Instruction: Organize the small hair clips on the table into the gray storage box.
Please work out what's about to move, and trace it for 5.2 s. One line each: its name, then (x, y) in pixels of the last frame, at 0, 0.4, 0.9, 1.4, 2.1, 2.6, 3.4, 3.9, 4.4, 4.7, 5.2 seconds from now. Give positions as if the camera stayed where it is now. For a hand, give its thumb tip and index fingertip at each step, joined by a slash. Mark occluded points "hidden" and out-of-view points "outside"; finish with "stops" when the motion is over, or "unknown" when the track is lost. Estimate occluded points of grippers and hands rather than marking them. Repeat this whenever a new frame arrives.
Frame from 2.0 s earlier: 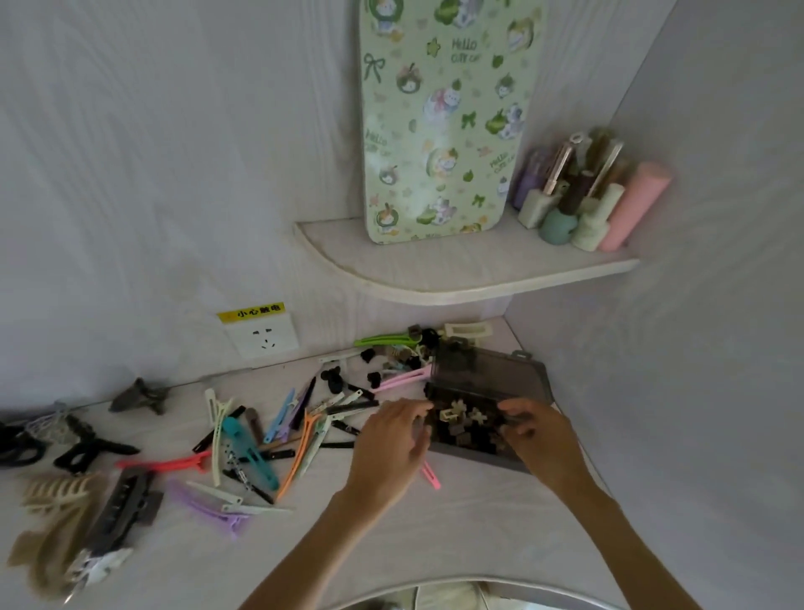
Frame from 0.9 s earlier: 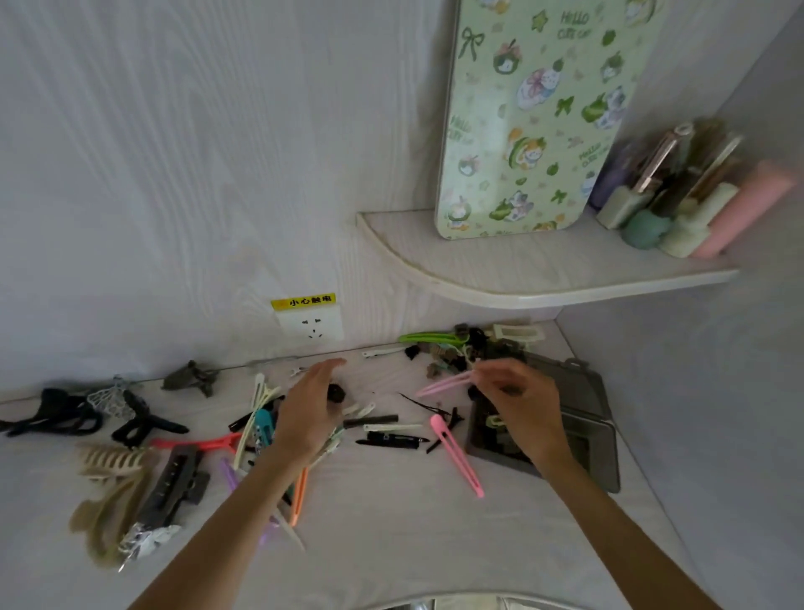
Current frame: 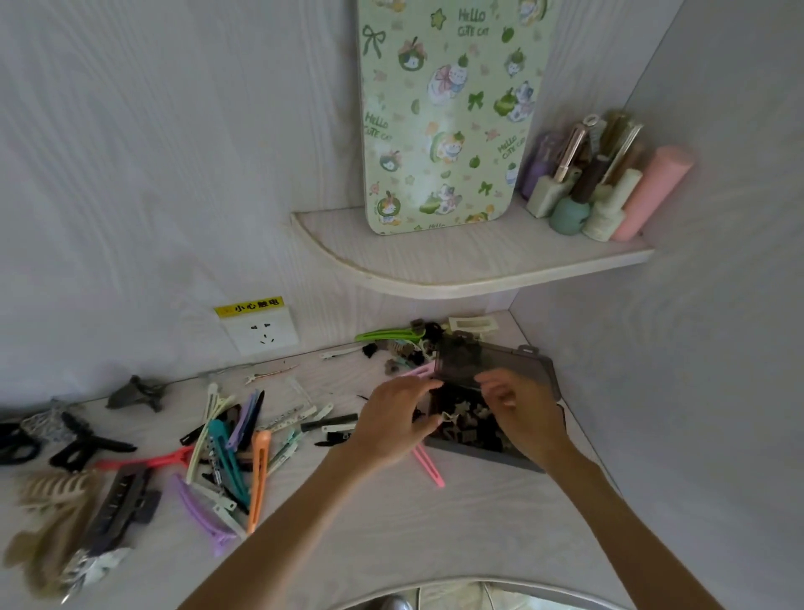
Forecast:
small black flower clip: (369, 350) (369, 350) (369, 350) (331, 378) (324, 400) (304, 400) (315, 398) (468, 437) hidden hidden hidden
small gray-brown clip: hidden hidden hidden hidden (347, 397) (352, 389) (408, 376) hidden hidden hidden hidden
left hand: (444, 415)/(445, 378) (392, 398)/(404, 392) (347, 380)/(361, 358) (357, 375)/(348, 366) (340, 413)/(340, 395) (306, 402)/(310, 389) (315, 399)/(323, 383) (472, 435)/(485, 416) (334, 406)/(347, 382) (265, 426)/(265, 398) (207, 468)/(232, 437)
right hand: (482, 387)/(471, 380) (443, 389)/(445, 392) (400, 359)/(403, 340) (376, 375)/(378, 366) (486, 420)/(480, 404) (364, 390)/(349, 369) (410, 378)/(407, 363) (533, 426)/(516, 419) (424, 403)/(422, 394) (382, 406)/(375, 400) (380, 395)/(370, 384)

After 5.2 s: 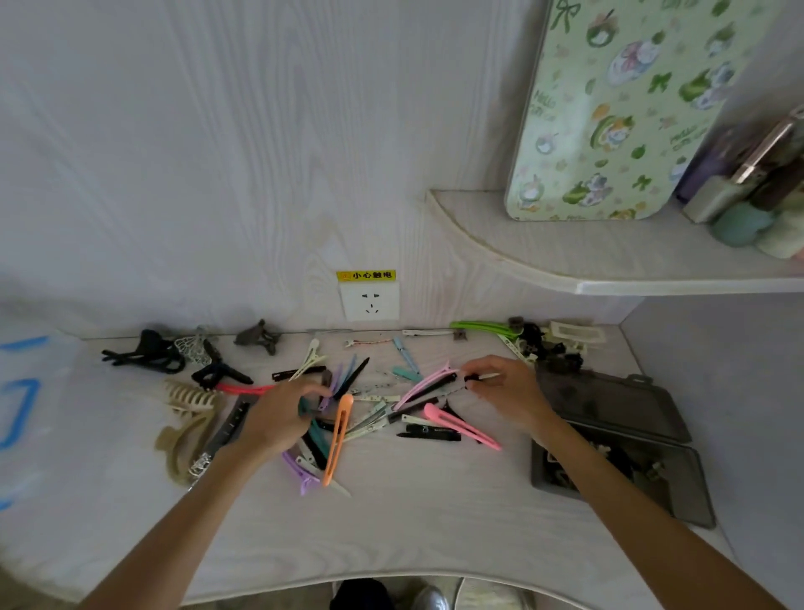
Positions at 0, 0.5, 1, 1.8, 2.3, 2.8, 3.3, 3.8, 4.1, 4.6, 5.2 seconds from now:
gray storage box: (618, 443) (618, 443) (576, 467) (598, 483) stops
small cream claw clip: hidden hidden hidden hidden hidden hidden hidden (517, 359) (503, 343) (552, 463) (522, 487)
small black claw clip: hidden hidden hidden hidden hidden hidden hidden (563, 365) (587, 362) (617, 468) hidden
left hand: (305, 413)/(329, 391) (480, 394)/(489, 388) (505, 464)/(501, 425) (565, 403)/(547, 388) (536, 495)/(541, 472) (572, 501)/(573, 465) (515, 357)/(540, 345) (528, 359)/(529, 351) (526, 347)/(526, 339) (570, 478)/(578, 456) (504, 347)/(529, 326)
right hand: (471, 384)/(462, 371) (574, 450)/(571, 433) (632, 430)/(617, 403) (580, 413)/(598, 404) (566, 473)/(564, 456) (610, 515)/(597, 493) (582, 380)/(576, 353) (545, 370)/(551, 356) (579, 369)/(582, 354) (604, 488)/(601, 456) (551, 356)/(547, 334)

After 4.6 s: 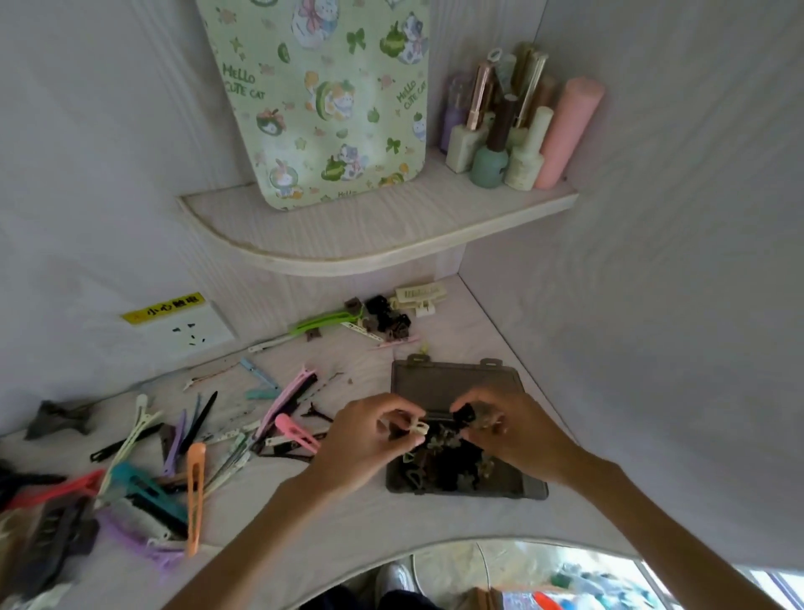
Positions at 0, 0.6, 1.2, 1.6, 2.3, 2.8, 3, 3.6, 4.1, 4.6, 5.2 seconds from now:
long green hair clip: (324, 321) (324, 321) (324, 321) (324, 321) (324, 321) (322, 339) (296, 359) stops
small cream claw clip: (418, 428) (399, 460) (399, 460) (399, 460) (399, 460) (399, 460) (399, 460) (399, 460) (399, 460) (399, 460) hidden
bunch of small dark and cream clips: hidden hidden hidden (386, 319) (386, 319) (386, 319) (386, 319) (365, 329) (368, 333) (373, 328) (461, 424)
left hand: (428, 440)/(429, 416) (354, 331)/(374, 302) (369, 322)/(374, 306) (377, 335)/(369, 325) (348, 344)/(365, 320) (323, 337)/(313, 336) (321, 327)/(315, 319) (350, 331)/(347, 314) (377, 357)/(355, 307) (371, 341)/(370, 327) (453, 450)/(449, 404)
right hand: (459, 435)/(447, 409) (399, 325)/(392, 305) (390, 325)/(389, 321) (411, 321)/(412, 320) (415, 339)/(406, 326) (383, 345)/(395, 293) (383, 350)/(392, 288) (402, 343)/(393, 304) (372, 362)/(360, 304) (373, 347)/(372, 316) (460, 456)/(455, 405)

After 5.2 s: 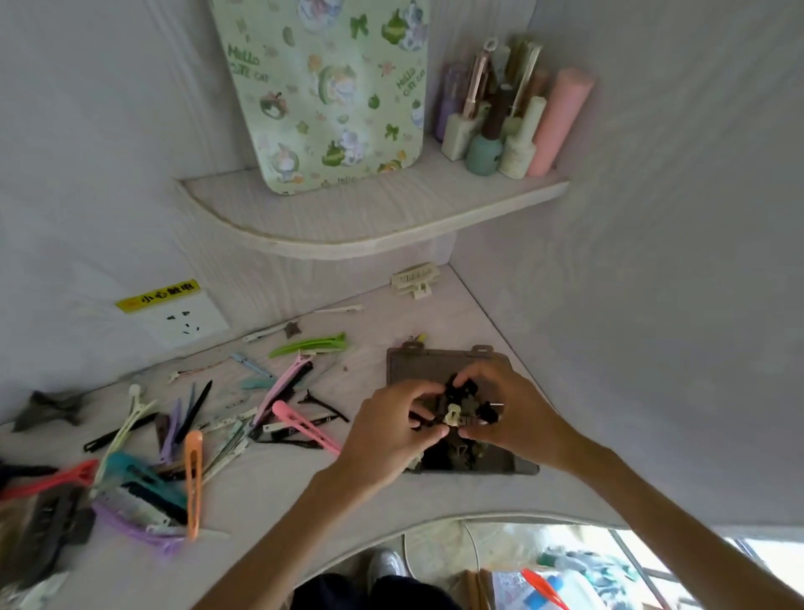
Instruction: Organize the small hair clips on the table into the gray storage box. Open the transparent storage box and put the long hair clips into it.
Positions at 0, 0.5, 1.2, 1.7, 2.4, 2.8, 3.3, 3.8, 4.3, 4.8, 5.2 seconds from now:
gray storage box: (457, 410) (455, 413) (435, 346) (419, 335) stops
bunch of small dark and cream clips: (457, 405) (451, 432) (451, 432) hidden hidden hidden hidden hidden hidden hidden hidden
left hand: (449, 430)/(444, 386) (421, 450)/(423, 399) (398, 361)/(396, 330) (343, 334)/(345, 310) (242, 370)/(265, 353) (263, 380)/(280, 358) (137, 479)/(154, 440) outside outside outside outside
right hand: (456, 435)/(451, 386) (473, 473)/(475, 409) (448, 314)/(438, 303) (404, 320)/(416, 325) (272, 348)/(281, 343) (389, 321)/(391, 309) (330, 375)/(323, 363) outside outside outside outside

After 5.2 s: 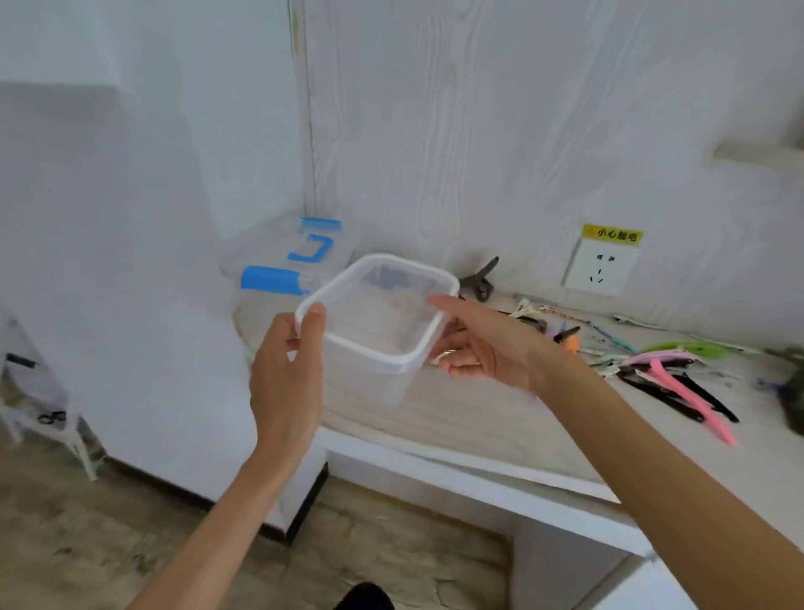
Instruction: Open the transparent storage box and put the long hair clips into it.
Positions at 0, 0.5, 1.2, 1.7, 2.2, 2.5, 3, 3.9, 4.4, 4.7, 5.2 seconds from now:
small transparent box with white-rimmed lid: (377, 321) (403, 366) (420, 342) (431, 309) (445, 266) stops
long purple hair clip: (525, 367) (525, 367) (525, 367) (525, 367) (525, 367) (525, 367) (525, 367) (468, 242) (469, 315) stops
long teal hair clip: (547, 337) (547, 337) (547, 337) (547, 337) (547, 337) (547, 337) (547, 337) (584, 299) (472, 295) stops
long orange hair clip: (569, 343) (569, 343) (569, 343) (569, 343) (569, 343) (569, 343) (569, 343) (569, 343) (569, 343) (569, 343) (584, 353)
long white hair clip: hidden hidden hidden hidden hidden hidden (556, 397) (556, 397) (556, 397) (556, 397) (541, 366)
left hand: (310, 310)/(318, 337) (324, 332)/(344, 343) (406, 388)/(381, 310) (403, 281)/(397, 279) (398, 220)/(379, 234) (396, 220)/(367, 221) (478, 255)/(487, 237) (440, 247)/(436, 241) (421, 265)/(413, 244) (533, 330)/(544, 320) (553, 375)/(549, 363)
right hand: (424, 298)/(421, 329) (434, 366)/(429, 406) (463, 326)/(453, 347) (468, 337)/(480, 340) (480, 309)/(491, 313) (471, 305)/(485, 310) (556, 291)/(549, 295) (587, 317)/(589, 321) (496, 277)/(493, 262) (614, 338)/(599, 326) (588, 358)/(586, 346)

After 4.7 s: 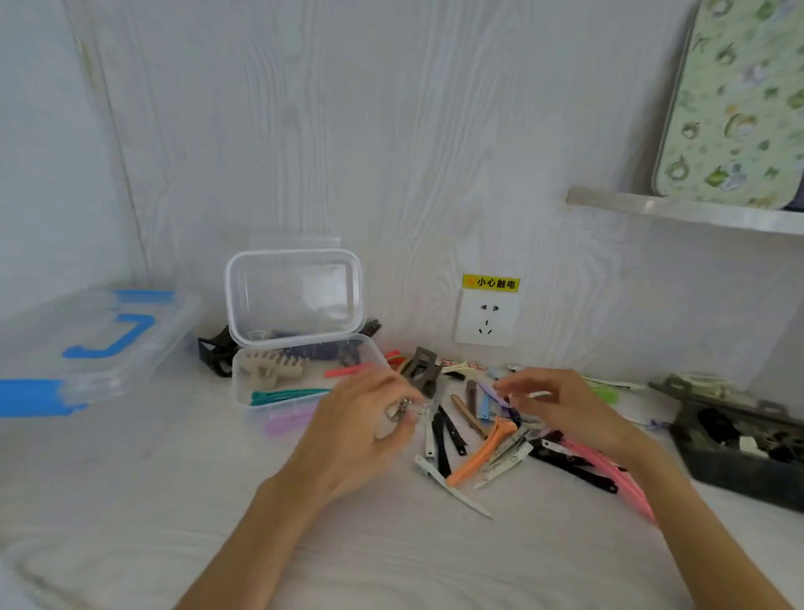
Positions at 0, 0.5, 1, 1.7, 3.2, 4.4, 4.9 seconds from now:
long orange hair clip: (481, 453) (482, 422) (507, 383) (326, 375) (347, 366) stops
long white hair clip: (452, 487) (434, 448) (421, 431) (305, 379) (338, 385) (338, 385) hidden
long black hair clip: (441, 445) (441, 445) (441, 445) hidden (499, 379) (453, 353) hidden
black and brown flat hair clips: hidden hidden hidden hidden (451, 410) (316, 333) hidden
left hand: (413, 410)/(426, 394) (444, 463)/(441, 443) (423, 439)/(434, 428) (251, 365)/(262, 336) (435, 433)/(438, 412) (296, 349)/(298, 332) (282, 356)/(290, 338)
right hand: (506, 400)/(489, 390) (484, 427)/(481, 411) (501, 383)/(498, 386) (335, 369)/(322, 345) (493, 376)/(488, 381) (452, 354)/(441, 352) (411, 368)/(395, 353)

